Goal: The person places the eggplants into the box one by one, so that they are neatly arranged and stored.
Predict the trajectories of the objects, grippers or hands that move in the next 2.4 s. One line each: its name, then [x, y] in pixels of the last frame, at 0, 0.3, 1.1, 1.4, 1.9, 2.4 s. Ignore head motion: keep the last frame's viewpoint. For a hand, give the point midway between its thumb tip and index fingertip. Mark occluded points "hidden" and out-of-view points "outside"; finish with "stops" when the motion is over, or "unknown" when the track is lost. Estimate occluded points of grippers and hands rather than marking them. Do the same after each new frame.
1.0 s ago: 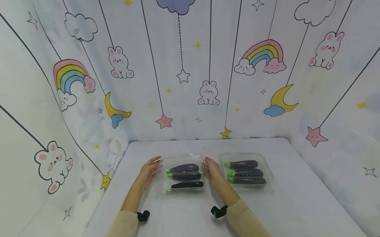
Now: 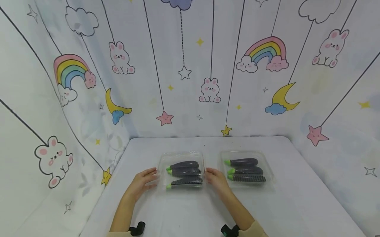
left hand: [156, 173] [157, 179] stops
right hand: [208, 171] [208, 177] [205, 185] stops

